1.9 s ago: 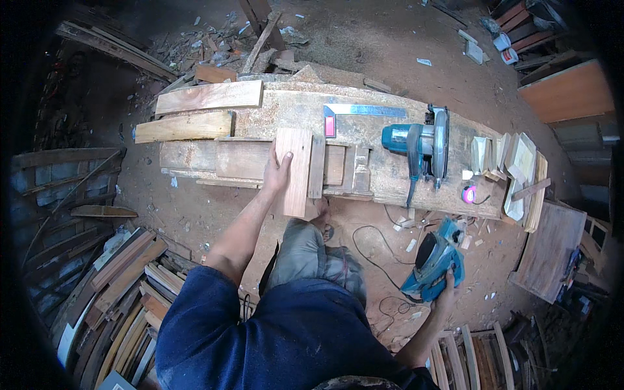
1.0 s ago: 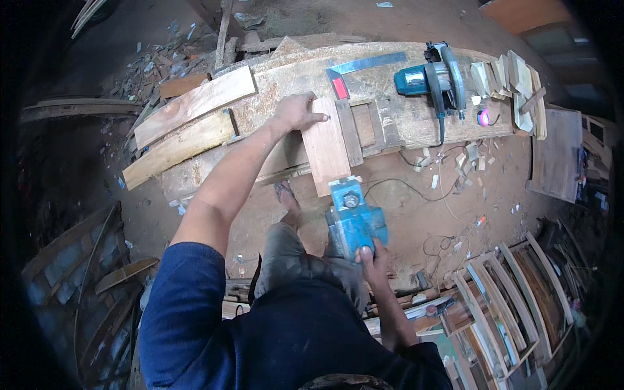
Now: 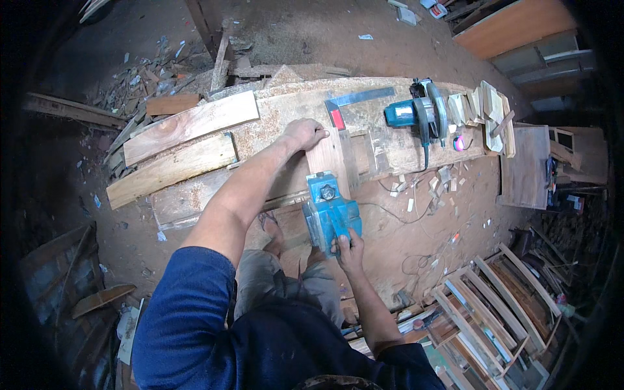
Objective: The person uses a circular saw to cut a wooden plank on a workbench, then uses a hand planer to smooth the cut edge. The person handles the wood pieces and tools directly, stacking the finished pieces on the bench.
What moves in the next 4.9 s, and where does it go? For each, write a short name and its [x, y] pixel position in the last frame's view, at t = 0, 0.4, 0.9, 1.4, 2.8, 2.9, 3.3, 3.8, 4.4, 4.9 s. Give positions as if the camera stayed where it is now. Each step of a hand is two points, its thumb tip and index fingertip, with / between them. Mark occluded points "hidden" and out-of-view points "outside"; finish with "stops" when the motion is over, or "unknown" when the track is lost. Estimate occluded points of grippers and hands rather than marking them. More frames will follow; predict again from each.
teal electric hand planer: [330, 214] [328, 199] [325, 174] [321, 160] [324, 151] [324, 148] [318, 134] [315, 120] [355, 178] [345, 226]
short pinkish wooden plank: [328, 162] [327, 151] [326, 122] [326, 122] [326, 122] [326, 122] [326, 122] [326, 122] [326, 122] [324, 155]
left hand: [328, 136]/[320, 133] [329, 133]/[316, 139] [286, 201]/[290, 206] [330, 218]/[330, 210] [351, 235]/[351, 222] [352, 237]/[352, 225] [356, 234]/[355, 228] [355, 234]/[357, 228] [304, 205]/[299, 204] [313, 125]/[306, 111]
right hand: [340, 235]/[336, 234] [339, 215]/[333, 217] [336, 184]/[329, 191] [334, 165]/[328, 172] [318, 158]/[318, 164] [323, 156]/[322, 164] [325, 138]/[318, 152] [324, 111]/[315, 126] [370, 189]/[361, 192] [353, 245]/[349, 242]

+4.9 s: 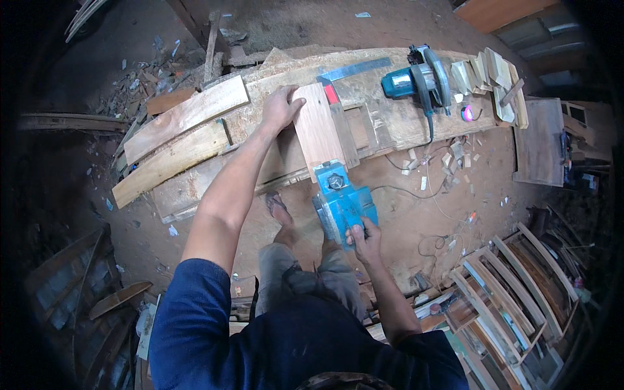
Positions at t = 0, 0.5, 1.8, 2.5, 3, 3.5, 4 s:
teal electric hand planer: [344, 205] [332, 169] [318, 115] [308, 77] [355, 189] [343, 165] [331, 115]
short pinkish wooden plank: [318, 132] [313, 119] [304, 129] [317, 150] [314, 131] [310, 125] [300, 130]
left hand: [304, 101]/[296, 88] [302, 95]/[296, 91] [316, 180]/[307, 159] [315, 179]/[305, 160] [304, 138]/[293, 125] stops
right hand: [353, 225]/[350, 222] [343, 186]/[337, 186] [334, 116]/[326, 130] [316, 68]/[311, 84] [370, 204]/[363, 209] [353, 181]/[348, 183] [339, 113]/[334, 125]

